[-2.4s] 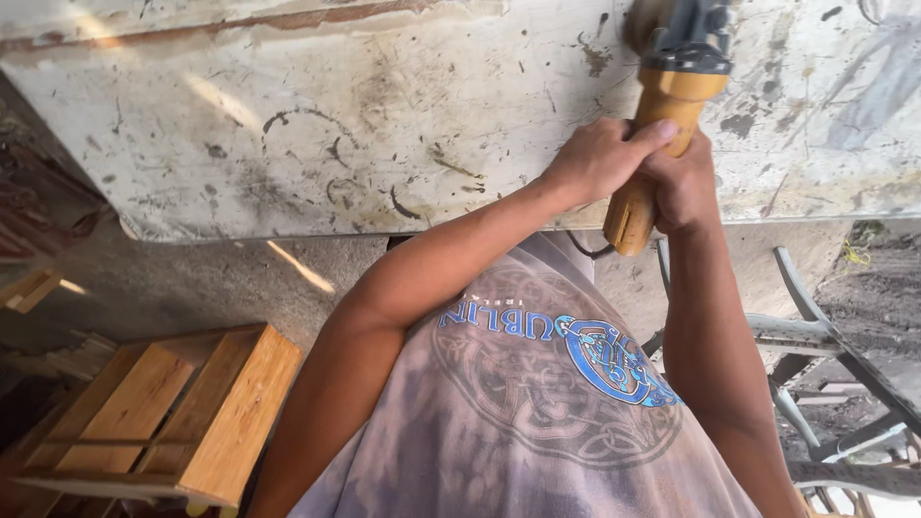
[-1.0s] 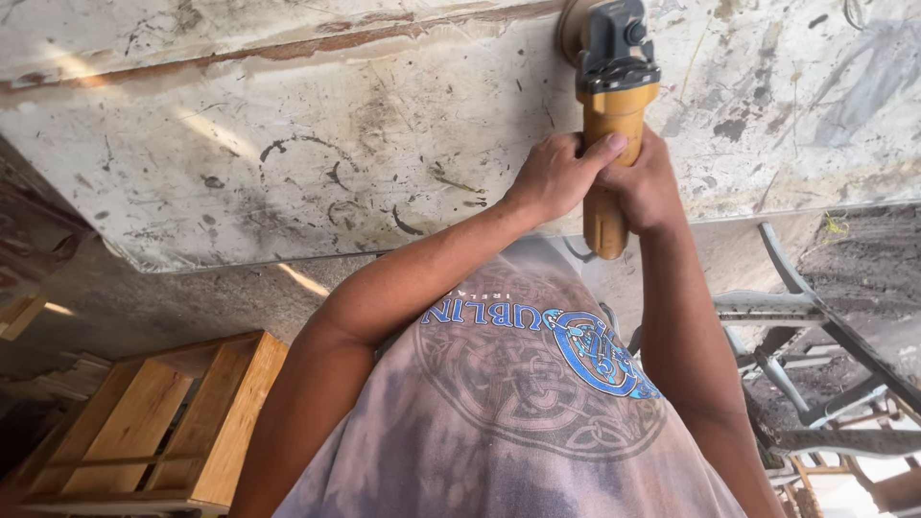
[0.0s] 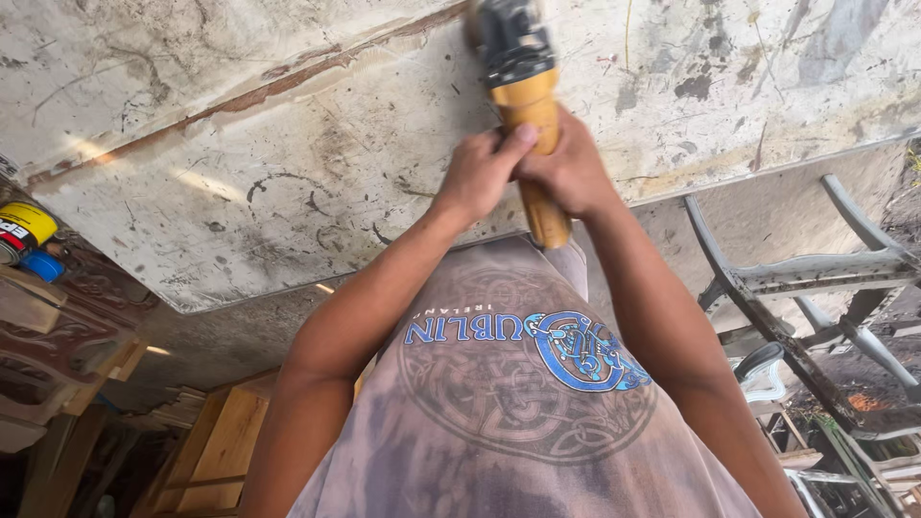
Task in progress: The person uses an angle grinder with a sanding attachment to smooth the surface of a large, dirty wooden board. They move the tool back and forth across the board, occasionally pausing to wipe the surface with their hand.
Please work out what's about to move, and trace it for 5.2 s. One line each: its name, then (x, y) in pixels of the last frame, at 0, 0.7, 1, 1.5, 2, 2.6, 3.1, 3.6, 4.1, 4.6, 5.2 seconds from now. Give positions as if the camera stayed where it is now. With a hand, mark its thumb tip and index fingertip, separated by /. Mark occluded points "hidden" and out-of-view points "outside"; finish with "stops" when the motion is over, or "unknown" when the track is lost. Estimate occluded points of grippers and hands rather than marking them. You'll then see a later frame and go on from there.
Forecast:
yellow angle grinder: (528, 114) (485, 128) (561, 100) (436, 136) (582, 93) (366, 139) (411, 123) (504, 109) (478, 116) (520, 101) (601, 83)
left hand: (536, 128)/(539, 147) (487, 146)/(501, 169) (566, 119)/(547, 165) (434, 151)/(463, 168) (592, 114)/(575, 164) (353, 159)/(405, 166) (403, 142)/(450, 161) (499, 130)/(525, 157) (476, 141)/(503, 154) (517, 120)/(533, 145) (607, 98)/(587, 135)
right hand: (515, 156)/(517, 120) (474, 174)/(475, 139) (536, 143)/(539, 122) (426, 186)/(427, 144) (564, 144)/(564, 117) (365, 188)/(367, 149) (401, 175)/(411, 135) (486, 160)/(497, 124) (470, 167)/(469, 130) (498, 152)/(505, 113) (569, 130)/(568, 105)

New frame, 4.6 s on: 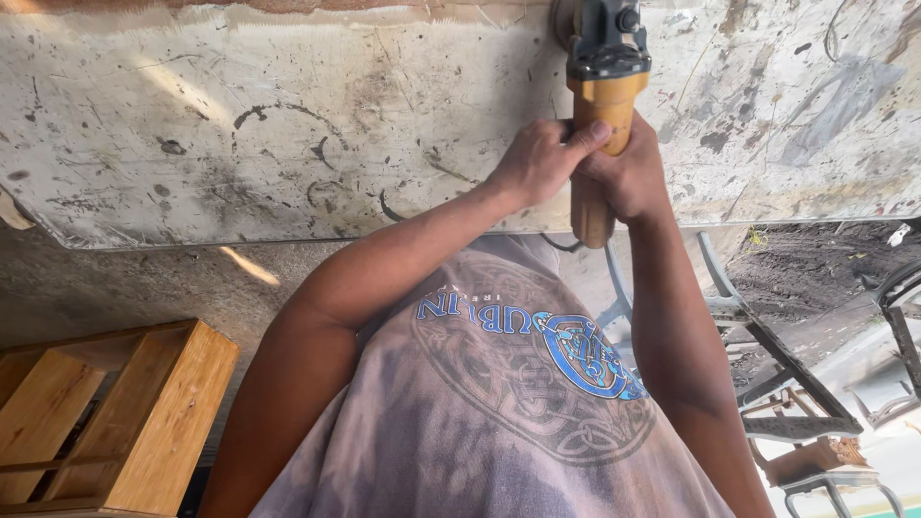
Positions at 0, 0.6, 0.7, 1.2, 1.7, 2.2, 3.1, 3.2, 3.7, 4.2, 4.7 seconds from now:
yellow angle grinder: (603, 111) (667, 116) (624, 116) (591, 110) (576, 105) (444, 107) (594, 104) (612, 105) (476, 107) (453, 114) (448, 118)
left hand: (603, 128)/(585, 155) (669, 131)/(623, 158) (627, 133)/(594, 154) (587, 133)/(563, 151) (583, 117)/(555, 139) (440, 117)/(432, 144) (598, 119)/(569, 135) (613, 113)/(572, 131) (477, 123)/(463, 147) (445, 133)/(456, 161) (438, 139)/(463, 149)
right hand: (573, 154)/(580, 117) (637, 151)/(632, 126) (602, 140)/(598, 123) (563, 155)/(568, 123) (557, 141)/(559, 106) (424, 151)/(425, 114) (566, 139)/(571, 114) (588, 134)/(588, 114) (456, 149)/(458, 116) (436, 163)/(434, 138) (435, 169)/(437, 127)

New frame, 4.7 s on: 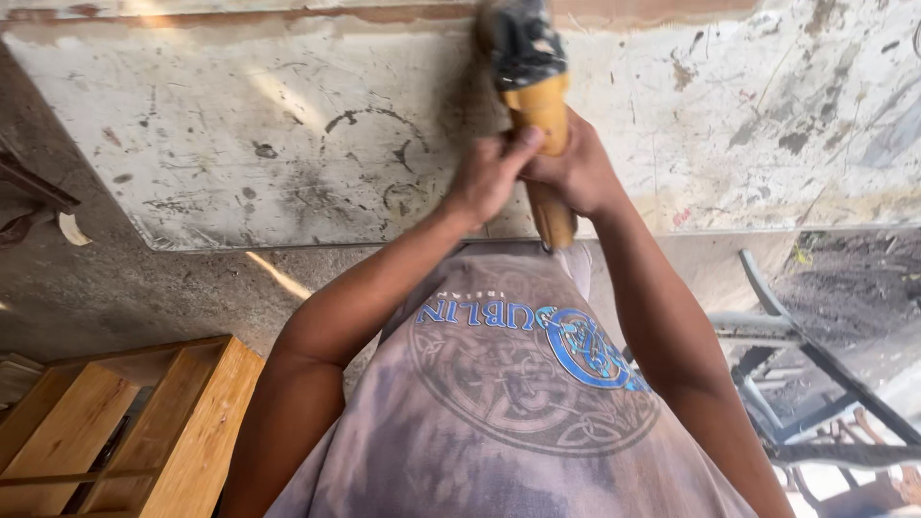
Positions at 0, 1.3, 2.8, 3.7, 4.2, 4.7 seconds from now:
yellow angle grinder: (538, 115) (617, 106) (648, 121) (789, 284) (887, 383) (876, 381)
left hand: (532, 133)/(546, 148) (619, 123)/(607, 138) (584, 248)/(601, 236) (488, 61)/outside (629, 84)/outside (640, 96)/outside
right hand: (525, 165)/(525, 125) (603, 148)/(604, 109) (644, 144)/(629, 127) (744, 303)/(763, 265) (867, 387)/(870, 360) (867, 374)/(851, 358)

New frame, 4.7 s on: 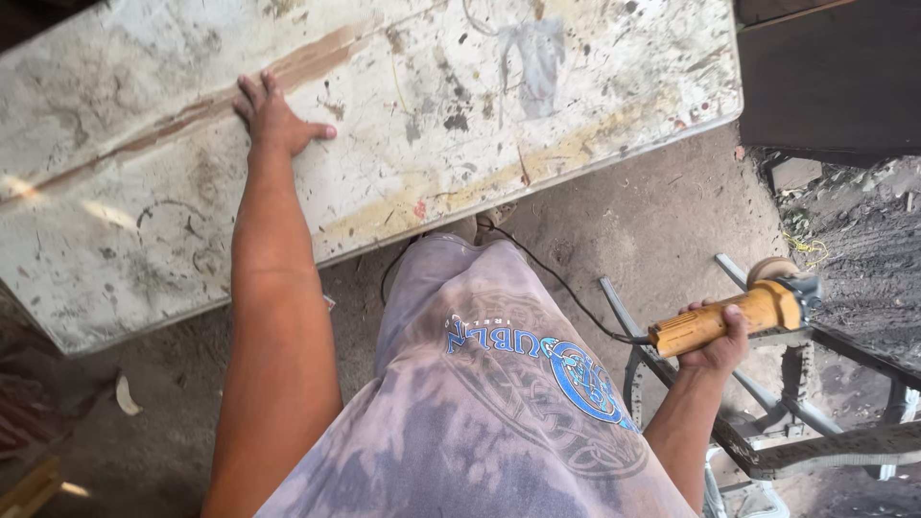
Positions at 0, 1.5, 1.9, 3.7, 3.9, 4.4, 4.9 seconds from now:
yellow angle grinder: (748, 314) (761, 329) (798, 273) (648, 41) (617, 40) outside (514, 5)
left hand: (336, 131)/(257, 61) (500, 145)/(465, 90) (350, 78)/(298, 63) (299, 79)/(257, 71) (315, 99)/(276, 91) (542, 145)/(539, 80) (533, 150)/(540, 106)
right hand: (729, 307)/(718, 298) (754, 306)/(742, 308) (785, 265)/(772, 259) (631, 83)/(630, 68) (608, 76)/(605, 65) (509, 26)/(508, 22) (500, 49)/(496, 33)

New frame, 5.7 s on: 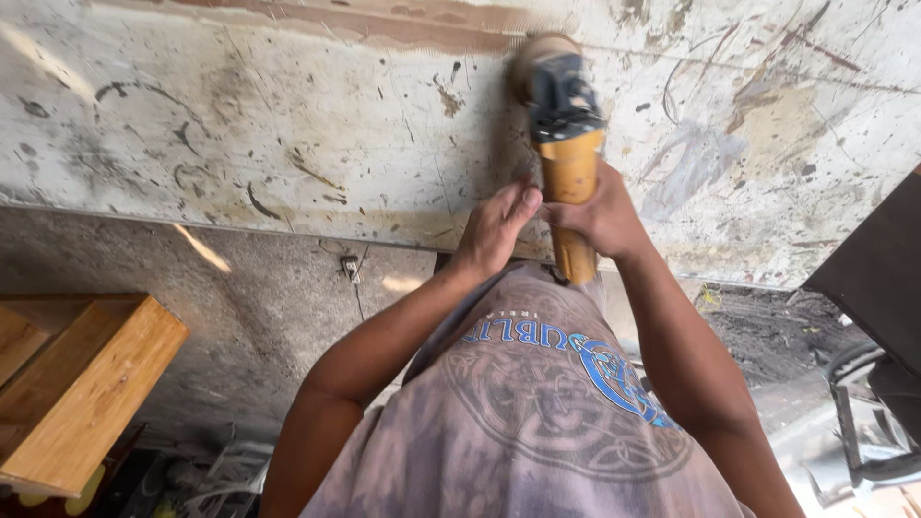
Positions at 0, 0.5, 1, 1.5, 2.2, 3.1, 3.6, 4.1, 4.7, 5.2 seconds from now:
yellow angle grinder: (568, 158) (596, 167) (570, 163) (567, 162) (553, 167) (672, 179) (611, 167) (645, 174) (618, 172) (638, 177)
left hand: (535, 197)/(538, 192) (596, 189)/(596, 207) (571, 180)/(581, 191) (570, 179)/(579, 184) (553, 178)/(567, 180) (678, 195)/(665, 213) (620, 191)/(614, 203) (651, 198)/(635, 205) (622, 195)/(612, 203) (645, 197)/(635, 208)
right hand: (546, 215)/(554, 172) (571, 213)/(576, 185) (548, 211)/(559, 171) (548, 213)/(557, 174) (536, 216)/(543, 169) (641, 219)/(646, 190) (595, 218)/(607, 180) (623, 220)/(627, 182) (597, 220)/(601, 177) (614, 220)/(620, 182)

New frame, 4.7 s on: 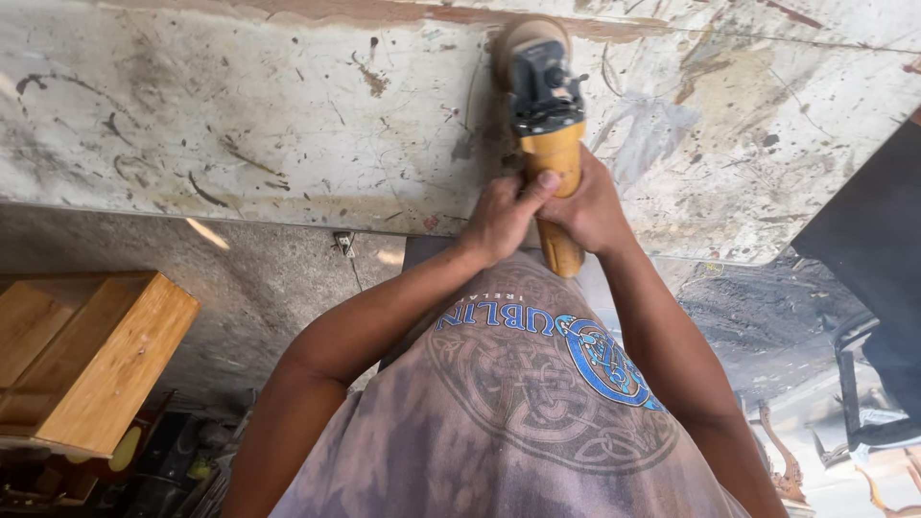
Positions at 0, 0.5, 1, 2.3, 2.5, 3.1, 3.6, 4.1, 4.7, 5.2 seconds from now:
yellow angle grinder: (551, 150) (572, 154) (598, 154) (524, 124) (460, 117) (552, 121) (663, 134) (459, 121) (593, 135) (721, 140)
left hand: (550, 176)/(554, 180) (574, 177)/(577, 185) (596, 177)/(598, 187) (505, 152)/(531, 154) (445, 137)/(482, 148) (541, 140)/(560, 165) (661, 146)/(645, 177) (450, 144)/(472, 155) (588, 154)/(584, 177) (728, 155)/(688, 178)
right hand: (529, 202)/(536, 154) (546, 202)/(556, 159) (568, 198)/(576, 164) (501, 177)/(510, 140) (440, 169)/(453, 121) (509, 167)/(535, 129) (617, 155)/(640, 130) (445, 172)/(454, 126) (554, 171)/(577, 137) (679, 165)/(696, 140)

